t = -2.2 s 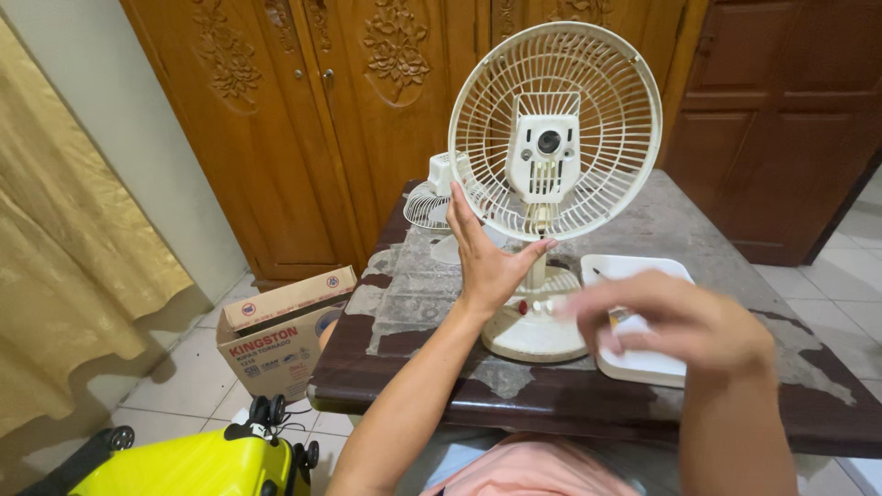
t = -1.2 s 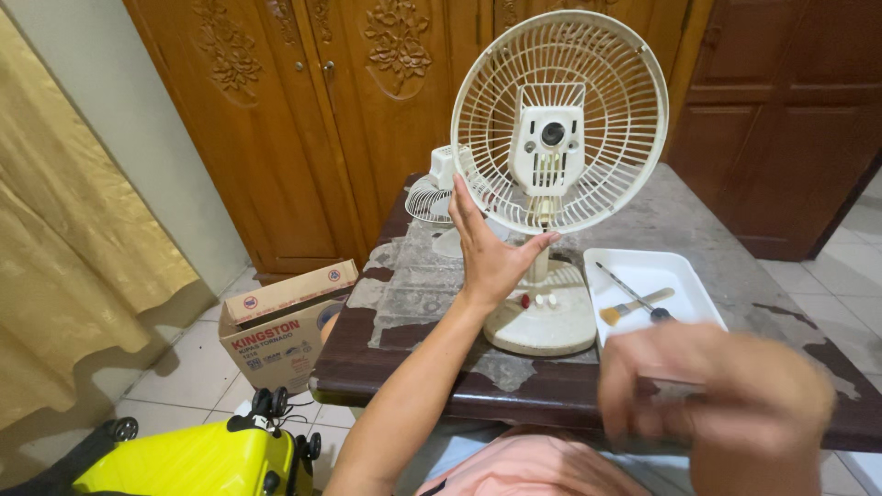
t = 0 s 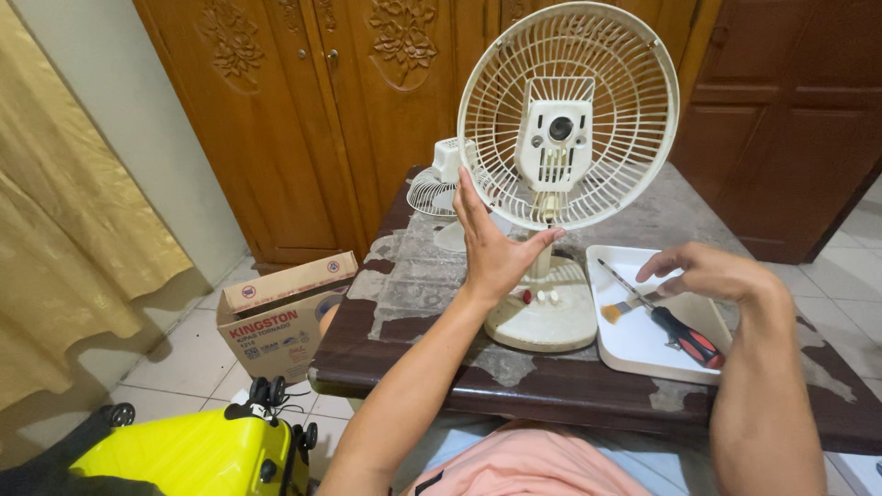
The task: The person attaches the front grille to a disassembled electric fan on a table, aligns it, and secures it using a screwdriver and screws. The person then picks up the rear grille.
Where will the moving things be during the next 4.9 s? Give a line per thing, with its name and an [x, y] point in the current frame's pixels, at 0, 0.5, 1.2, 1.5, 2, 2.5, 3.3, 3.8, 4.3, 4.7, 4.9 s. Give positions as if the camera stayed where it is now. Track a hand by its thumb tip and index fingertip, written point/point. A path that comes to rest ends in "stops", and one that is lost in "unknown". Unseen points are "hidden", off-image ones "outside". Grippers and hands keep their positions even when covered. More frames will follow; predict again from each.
red and black screwdriver: [664, 318] [664, 318] [664, 318] [664, 318] [664, 318] [656, 321] [738, 251] [651, 217] [646, 213] [631, 200] [616, 180]
right hand: [662, 297]/[640, 281] [659, 307]/[636, 290] [641, 306]/[619, 297] [643, 313]/[620, 300] [664, 296]/[662, 280] [671, 339]/[668, 314] [773, 279]/[776, 259] [676, 244]/[677, 222] [670, 236]/[672, 209] [644, 226]/[649, 201] [622, 215]/[634, 179]

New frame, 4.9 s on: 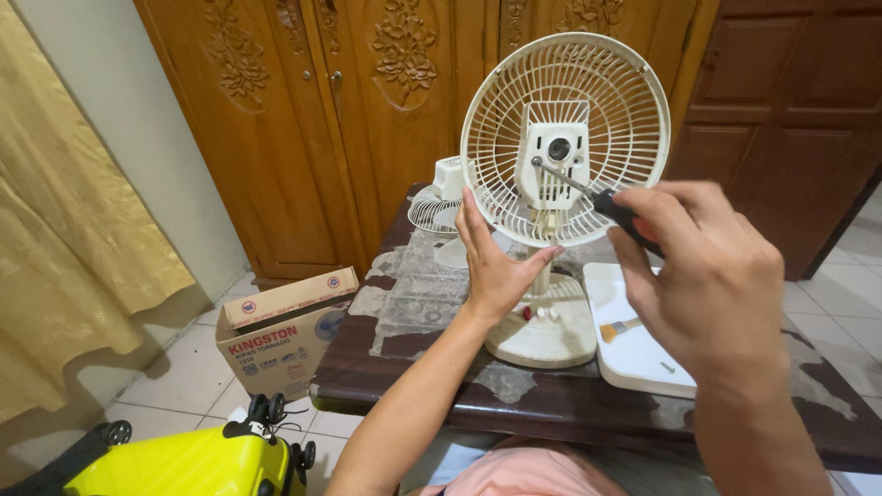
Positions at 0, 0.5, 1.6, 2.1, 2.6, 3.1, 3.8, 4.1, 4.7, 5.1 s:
red and black screwdriver: [606, 204] [596, 187] [587, 163] [588, 150] [595, 156] [590, 166] [586, 170] [599, 169] [599, 180] [607, 186]
left hand: [560, 250]/[460, 188] [556, 248]/[459, 189] [544, 240]/[468, 184] [531, 236]/[469, 184] [533, 234]/[471, 179] [527, 233]/[468, 180] [532, 236]/[471, 181] stops
right hand: [616, 235]/[626, 201] [612, 217]/[621, 187] [592, 179]/[613, 139] [594, 149]/[623, 113] [589, 163]/[643, 134] [578, 170]/[613, 156] [576, 179]/[615, 160] [597, 164]/[634, 161] [599, 196]/[637, 178] [611, 198]/[664, 179]

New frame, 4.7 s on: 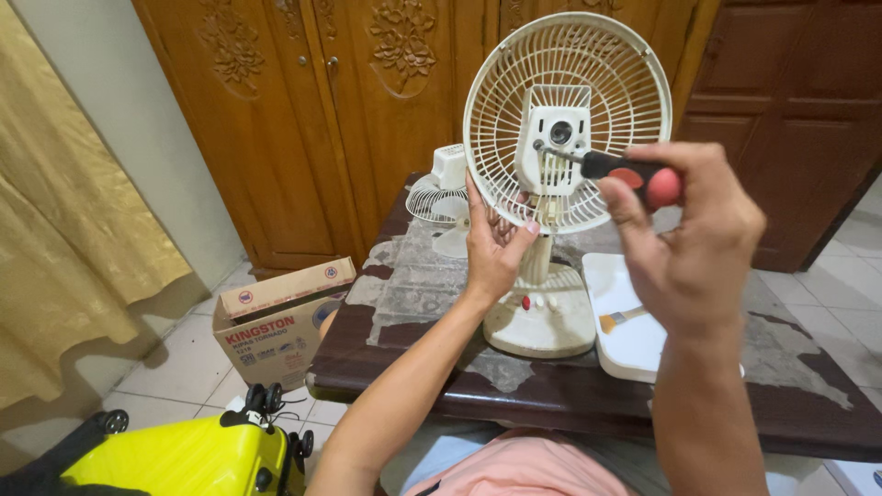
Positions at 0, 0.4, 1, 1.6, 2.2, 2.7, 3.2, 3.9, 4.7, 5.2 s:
red and black screwdriver: [598, 165] [606, 172] [613, 180] [607, 167] [608, 168] [611, 168] [607, 166] [638, 171] [690, 207] [721, 258]
left hand: [530, 224]/[467, 170] [531, 225]/[469, 171] [533, 228]/[471, 172] [530, 227]/[469, 174] [532, 228]/[469, 171] [534, 226]/[472, 171] [534, 224]/[469, 170] [531, 226]/[469, 174] [541, 234]/[471, 182] [528, 234]/[484, 185]
right hand: [598, 181]/[638, 163] [610, 183]/[665, 164] [657, 172]/[668, 186] [623, 184]/[659, 172] [619, 180]/[668, 161] [619, 192]/[670, 169] [613, 187]/[673, 171] [679, 187]/[721, 167] [774, 219]/[799, 217] [819, 275]/[821, 283]

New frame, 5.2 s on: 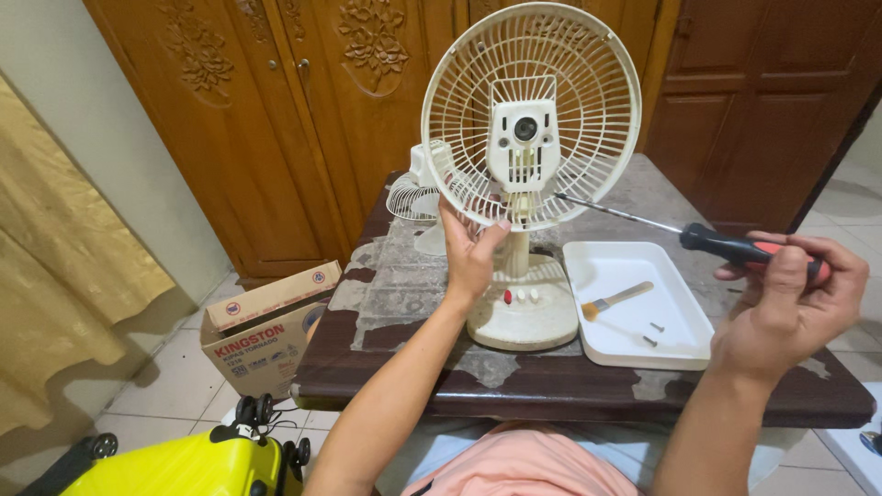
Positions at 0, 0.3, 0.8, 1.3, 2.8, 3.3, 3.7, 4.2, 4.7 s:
cream electric table fan: [524, 164] [526, 164] [524, 164] [518, 151] [523, 170] [518, 154] [521, 156] [518, 150] [503, 153]
red and black screwdriver: [696, 237] [730, 257] [701, 272] [649, 281] [650, 283] [647, 283] [648, 284] [649, 284] [635, 263]
left hand: [504, 225]/[457, 178] [505, 225]/[457, 176] [528, 266]/[503, 232] [528, 239]/[495, 206] [452, 88]/[422, 57] [447, 62]/[448, 63] [449, 62]/[440, 50] [545, 227]/[518, 214] [517, 229]/[510, 220]
right hand: [791, 248]/[794, 256] [827, 272]/[830, 275] [773, 271]/[776, 275] [681, 282]/[690, 274] [673, 289]/[683, 275] [672, 289]/[681, 276] [672, 290]/[681, 277] [677, 303]/[684, 281] [672, 282]/[676, 265]

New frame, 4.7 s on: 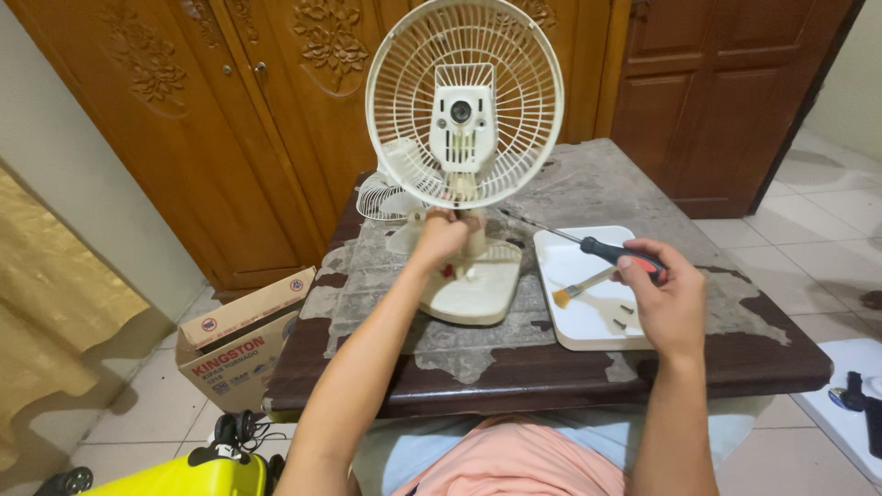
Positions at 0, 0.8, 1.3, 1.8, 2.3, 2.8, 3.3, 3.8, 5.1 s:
cream electric table fan: [462, 146] [440, 150] stops
red and black screwdriver: [590, 245] [543, 247] [536, 240] [528, 228] [531, 232] [525, 224] stops
left hand: [480, 221]/[474, 213] [458, 232]/[466, 200] [458, 214]/[457, 198] [461, 217]/[458, 202] [462, 217]/[459, 202] [460, 214]/[449, 197] stops
right hand: [625, 261]/[628, 244] [572, 268]/[574, 252] [556, 265]/[560, 241] [546, 235]/[557, 221] [561, 253]/[574, 230] [562, 254]/[574, 222] [566, 241]/[588, 213] [562, 243]/[582, 217] [564, 240]/[580, 229]

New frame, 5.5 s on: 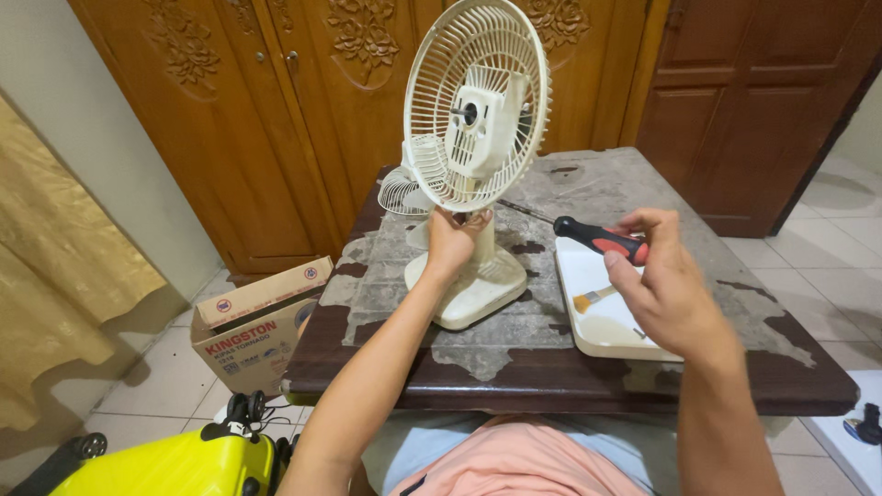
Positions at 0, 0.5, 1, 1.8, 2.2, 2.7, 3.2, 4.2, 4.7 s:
cream electric table fan: [474, 147] [474, 148] [474, 147] [472, 150] [486, 151] [491, 152] [502, 157] stops
red and black screwdriver: [565, 227] [571, 220] [569, 225] [637, 241] [642, 280] [634, 281] [628, 283] [616, 302] [619, 302]
left hand: [490, 214]/[478, 193] [489, 213]/[479, 193] [489, 214]/[477, 192] [488, 215]/[489, 203] [505, 220]/[499, 199] [502, 227]/[492, 205] [511, 231]/[493, 217] [511, 235]/[481, 221] [509, 255]/[509, 270]
right hand: [615, 250]/[634, 219] [624, 226]/[642, 201] [604, 243]/[627, 203] [688, 250]/[705, 227] [670, 285]/[682, 269] [656, 291]/[668, 278] [648, 300]/[661, 282] [628, 305]/[641, 276] [505, 334]/[518, 270]

